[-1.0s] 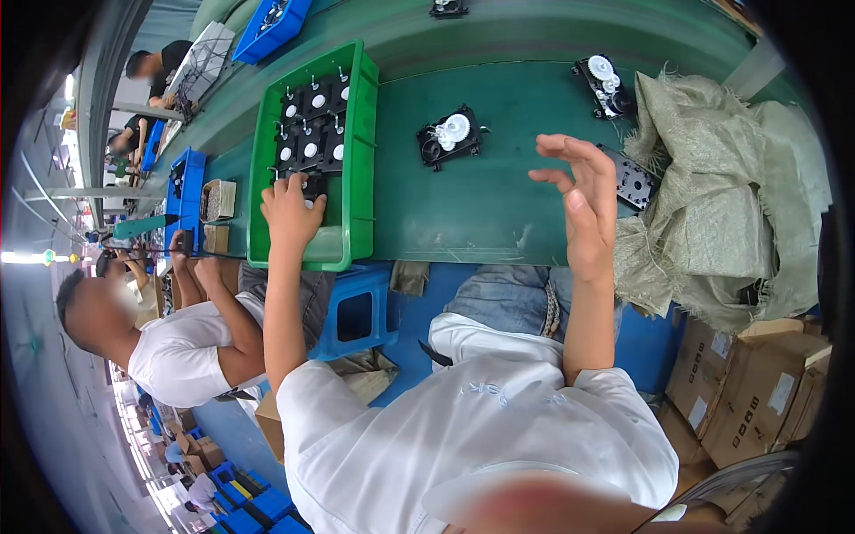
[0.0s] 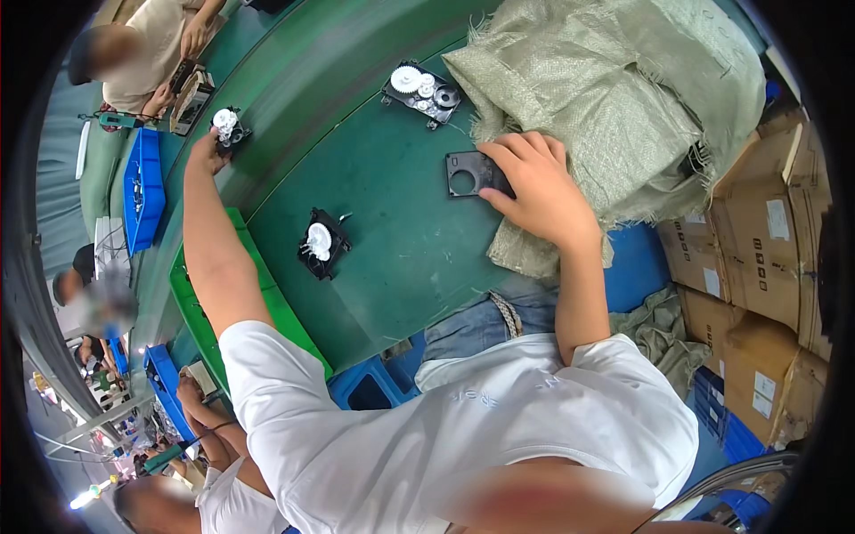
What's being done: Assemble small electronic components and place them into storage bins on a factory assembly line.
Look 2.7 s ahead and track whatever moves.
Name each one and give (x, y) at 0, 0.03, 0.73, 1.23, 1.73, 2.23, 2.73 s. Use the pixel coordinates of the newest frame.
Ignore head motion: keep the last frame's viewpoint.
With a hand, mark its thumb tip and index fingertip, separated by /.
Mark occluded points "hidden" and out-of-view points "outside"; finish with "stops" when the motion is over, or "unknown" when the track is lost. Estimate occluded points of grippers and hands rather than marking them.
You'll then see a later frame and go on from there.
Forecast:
black gearbox with exposed white gears: (230, 128) (226, 128) (291, 141) (409, 206) (452, 196) (459, 196) (462, 186)
black plastic cover plate: (478, 175) (479, 172) (557, 130) (527, 176) (494, 181) stops
left hand: (203, 106)/(213, 102) (204, 104)/(215, 100) (260, 109)/(296, 55) (372, 185)/(389, 132) (450, 181)/(405, 153) (458, 183)/(411, 152) (468, 188)/(425, 155)
right hand: (499, 183)/(490, 149) (498, 183)/(489, 149) (558, 167)/(545, 100) (507, 227)/(528, 134) (508, 209)/(502, 172) (506, 206)/(500, 175) (505, 215)/(490, 178)

